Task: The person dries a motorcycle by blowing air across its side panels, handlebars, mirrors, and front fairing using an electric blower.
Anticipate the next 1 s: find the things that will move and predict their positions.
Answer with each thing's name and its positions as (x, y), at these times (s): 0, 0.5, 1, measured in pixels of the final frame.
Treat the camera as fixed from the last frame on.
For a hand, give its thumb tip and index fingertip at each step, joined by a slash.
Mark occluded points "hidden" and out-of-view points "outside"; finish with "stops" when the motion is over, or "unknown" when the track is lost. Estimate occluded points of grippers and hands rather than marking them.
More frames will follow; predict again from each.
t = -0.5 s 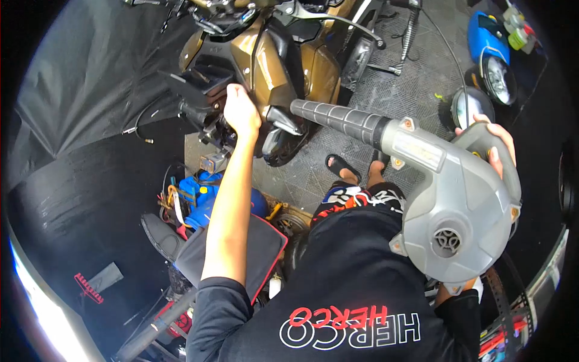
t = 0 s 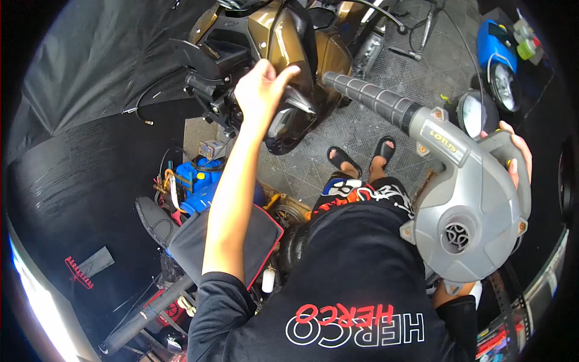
grey electric blower: (452, 186) (445, 192) (435, 188)
left hand: (298, 71)/(268, 82) (280, 60)/(257, 78) (295, 81)/(269, 81)
right hand: (514, 162)/(512, 133) (503, 168)/(502, 140) (493, 150)/(491, 123)

